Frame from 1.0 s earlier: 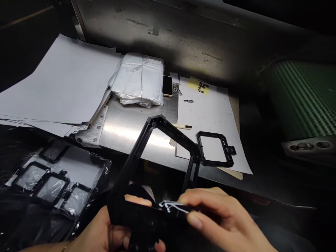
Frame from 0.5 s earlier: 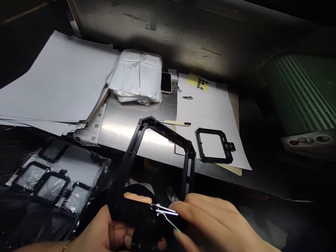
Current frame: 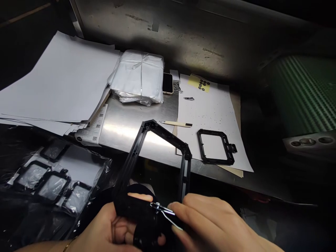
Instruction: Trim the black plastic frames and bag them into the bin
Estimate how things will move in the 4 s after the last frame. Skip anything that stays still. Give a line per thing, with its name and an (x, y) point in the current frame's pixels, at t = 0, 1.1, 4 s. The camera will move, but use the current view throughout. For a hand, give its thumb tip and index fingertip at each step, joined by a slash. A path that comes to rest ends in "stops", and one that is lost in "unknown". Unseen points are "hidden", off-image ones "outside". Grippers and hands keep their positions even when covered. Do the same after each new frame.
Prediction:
black plastic frame: (153, 175) (150, 167) (141, 173)
metal nail clipper: (164, 211) (179, 155) (204, 161)
left hand: outside/(150, 203) (152, 216)/(157, 195) (130, 208)/(133, 182)
right hand: (173, 222)/(176, 228) (186, 157)/(173, 154) (209, 171)/(199, 159)

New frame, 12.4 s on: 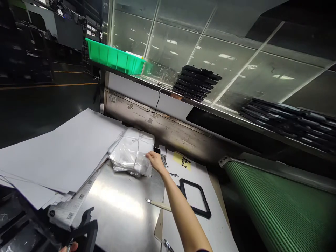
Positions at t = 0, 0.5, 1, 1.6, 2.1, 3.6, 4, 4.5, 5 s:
clear plastic bag: (138, 150) (142, 158) (145, 211) (141, 251) outside outside outside outside outside
right hand: (144, 156)/(145, 154) (152, 163)/(152, 161) (125, 224)/(131, 232) outside outside outside outside outside (10, 201)/(42, 172)

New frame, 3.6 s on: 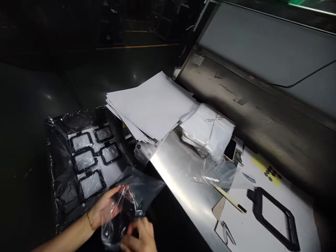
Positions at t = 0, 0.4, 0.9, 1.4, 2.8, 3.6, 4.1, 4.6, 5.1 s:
black plastic frame: (121, 213) (117, 173) (116, 171) (117, 169) hidden hidden hidden hidden hidden
black plastic frame: (275, 217) (275, 217) (275, 217) (275, 217) (275, 217) (275, 217) (275, 217) (288, 224) (218, 190)
clear plastic bag: (131, 203) (118, 171) (116, 171) (117, 169) hidden hidden hidden hidden hidden
clear plastic bag: (215, 172) (215, 172) (215, 172) (215, 172) (215, 172) (282, 210) (219, 183) (240, 188) (240, 188)
large white paper sheet: (152, 104) (152, 104) (152, 104) (145, 105) hidden hidden hidden hidden hidden
left hand: (124, 186)/(126, 186) (110, 189)/(115, 189) (114, 182)/(115, 179) (116, 175)/(117, 173) unknown
right hand: (120, 238)/(123, 241) (127, 164)/(126, 163) (106, 162)/(107, 161) (122, 128)/(135, 117) unknown

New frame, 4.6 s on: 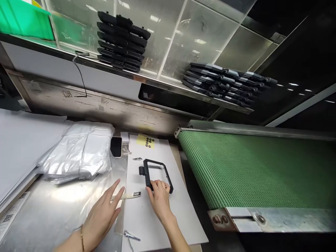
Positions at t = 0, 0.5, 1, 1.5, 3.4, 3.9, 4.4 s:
black plastic frame: (158, 176) (96, 216) (88, 243) outside outside stops
metal nail clipper: (131, 237) (131, 237) (144, 238) outside hidden hidden outside
left hand: (117, 203)/(126, 188) (71, 250)/(82, 242) outside outside unknown
right hand: (148, 189)/(148, 185) (136, 233)/(138, 217) (140, 249)/(143, 246) outside unknown

